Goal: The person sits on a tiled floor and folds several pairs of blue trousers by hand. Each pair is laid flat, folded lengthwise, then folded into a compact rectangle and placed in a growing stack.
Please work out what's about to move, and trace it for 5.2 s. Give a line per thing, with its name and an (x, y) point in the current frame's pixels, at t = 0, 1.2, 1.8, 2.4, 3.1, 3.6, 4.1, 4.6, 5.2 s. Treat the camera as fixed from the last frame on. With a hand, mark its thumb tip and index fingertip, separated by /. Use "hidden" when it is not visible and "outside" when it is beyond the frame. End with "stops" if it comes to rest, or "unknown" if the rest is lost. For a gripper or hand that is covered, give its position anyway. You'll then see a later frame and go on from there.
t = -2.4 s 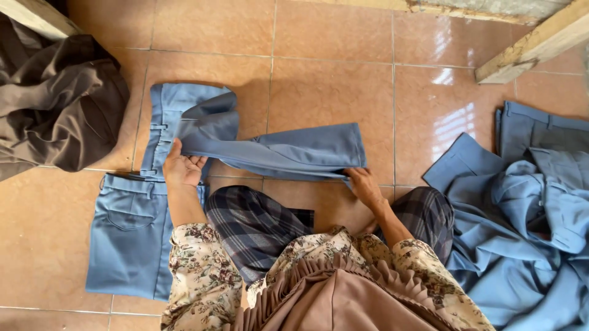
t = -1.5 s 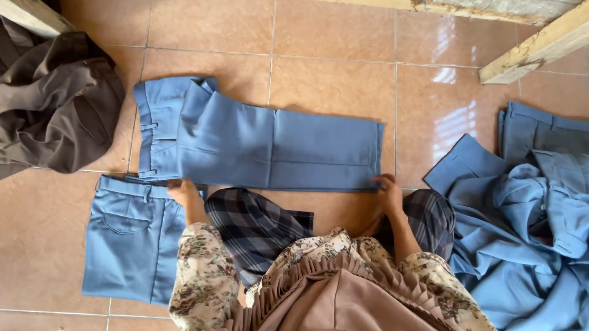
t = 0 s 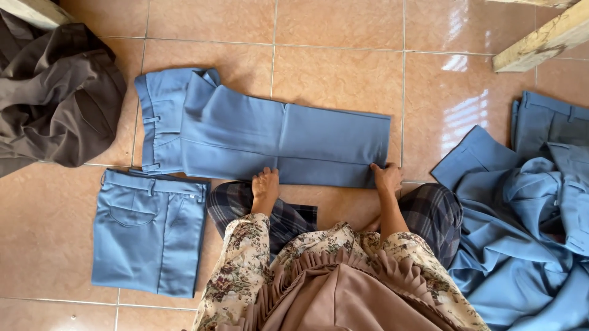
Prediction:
blue trousers: (262, 138) (296, 141) (283, 139) (297, 142) (344, 147) (341, 146) (335, 145) (335, 146) (329, 143)
left hand: (272, 183)/(273, 177) (355, 179)/(354, 174) (285, 163)/(278, 156) (303, 173)/(301, 159) (285, 151)/(305, 157) (289, 173)/(281, 162) (313, 170)/(305, 153) stops
right hand: (372, 163)/(387, 165) (401, 141)/(413, 123) (379, 174)/(390, 163) (406, 166)/(409, 169) (323, 187)/(323, 166) (357, 192)/(366, 170) (321, 171)/(321, 156) (375, 159)/(388, 148) (362, 118)/(371, 102)

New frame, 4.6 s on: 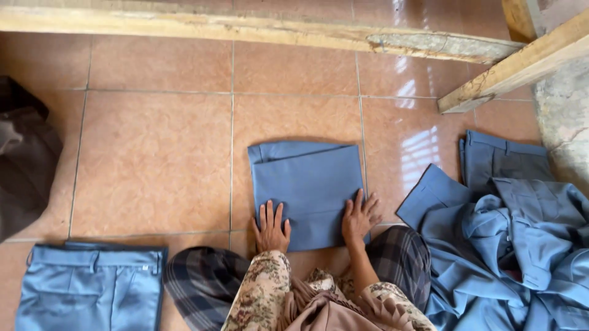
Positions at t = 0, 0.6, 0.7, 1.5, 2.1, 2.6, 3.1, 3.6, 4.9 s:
blue trousers: (308, 191) (303, 191) (303, 191) (308, 190) (307, 188) (306, 194) (292, 189) (305, 188) (31, 326)
left hand: (287, 220)/(281, 203) (285, 218)/(279, 200) (286, 217)/(279, 200) (288, 218)/(282, 200) (275, 221)/(246, 206) (287, 230)/(264, 227) (323, 216)/(313, 191) (275, 232)/(284, 239) outside
right hand: (349, 201)/(361, 189) (333, 161)/(340, 145) (343, 152)/(353, 139) (340, 210)/(347, 196) (341, 207)/(351, 190) (324, 248)/(332, 212) (300, 231)/(299, 227) (311, 221)/(293, 227) (88, 258)/(102, 232)

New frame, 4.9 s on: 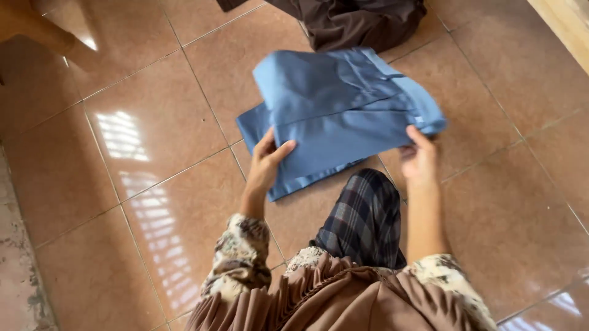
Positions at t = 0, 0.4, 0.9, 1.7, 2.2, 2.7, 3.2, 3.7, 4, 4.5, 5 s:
blue trousers: (342, 110) (300, 143) (301, 141) (298, 134) stops
left hand: (297, 141)/(289, 123) (275, 185)/(259, 177) (268, 177)/(256, 170) (314, 153)/(295, 133) (392, 169)/(384, 140) (466, 230)/(473, 200) outside outside outside outside outside
right hand: (411, 119)/(419, 115) (344, 158)/(373, 152) (362, 155)/(365, 149) (346, 155)/(354, 135) (418, 187)/(437, 171) (479, 256)/(508, 256) outside outside outside outside outside

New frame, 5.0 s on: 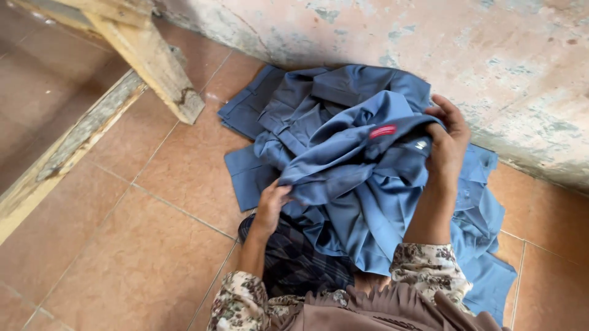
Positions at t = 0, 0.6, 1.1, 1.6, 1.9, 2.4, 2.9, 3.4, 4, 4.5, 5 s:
blue trousers: (373, 152) (373, 160) (362, 144) (344, 179) (338, 181) (274, 197) (220, 248) (189, 279) (163, 320) outside outside
left hand: (293, 186)/(296, 177) (292, 222)/(281, 211) (209, 184)/(210, 192) (183, 221)/(186, 228) (183, 221)/(168, 226) (132, 315)/(119, 320) outside outside outside outside outside
right hand: (428, 127)/(436, 99) (325, 144)/(333, 136) (239, 85)/(243, 82) (203, 239)/(202, 232) (238, 244)/(218, 224) (224, 258)/(209, 246) (198, 326)/outside outside (221, 283)/(218, 283) (179, 223)/(162, 228) (244, 240)/(231, 244)

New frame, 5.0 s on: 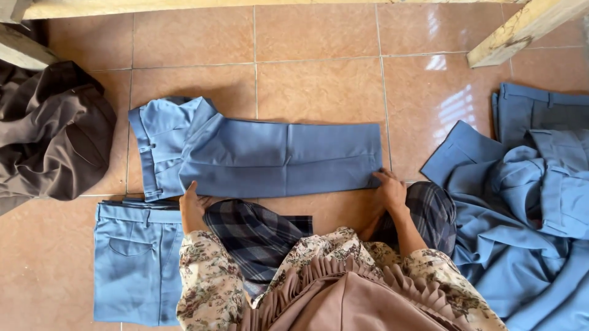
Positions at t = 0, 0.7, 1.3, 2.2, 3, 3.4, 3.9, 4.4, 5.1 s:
blue trousers: (258, 158) (255, 157) (310, 151) (285, 151) (347, 151) (320, 155) (321, 153) (320, 154) (285, 174)
left hand: (194, 180)/(192, 193) (292, 177)/(287, 160) (370, 179)/(366, 160) (294, 170)/(288, 161) (371, 183)/(366, 171) (283, 164)/(274, 175) (282, 178)/(267, 159) (286, 182)/(262, 169) (270, 185)/(250, 173)
right hand: (386, 184)/(373, 174) (362, 167)/(380, 158) (454, 149)/(460, 133) (385, 165)/(394, 157) (407, 140)/(419, 124) (307, 172)/(311, 155) (359, 187)/(354, 176) (338, 186)/(347, 166) (328, 214)/(317, 190)

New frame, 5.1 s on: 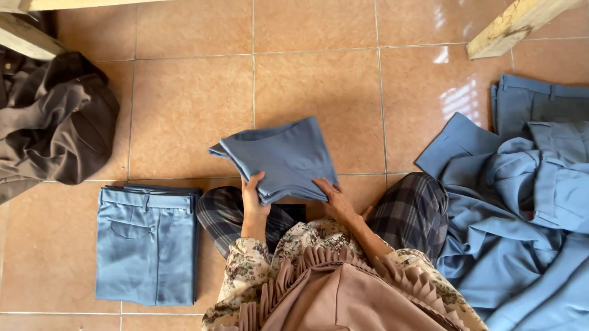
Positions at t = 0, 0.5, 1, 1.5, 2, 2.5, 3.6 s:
blue trousers: (281, 161) (309, 142) (308, 143) (302, 158) (129, 196) (154, 241) (129, 258)
left hand: (264, 169)/(246, 159) (320, 170)/(317, 189) (308, 186)/(297, 186) (279, 189)/(272, 183) (102, 249)/(84, 242) (176, 292)/(162, 296) (154, 258)/(128, 263)
right hand: (324, 202)/(313, 178) (334, 184)/(337, 186) (328, 168)/(331, 174) (347, 127)/(355, 132) (157, 129)/(164, 105) (190, 211)/(194, 184) (169, 235)/(147, 220)

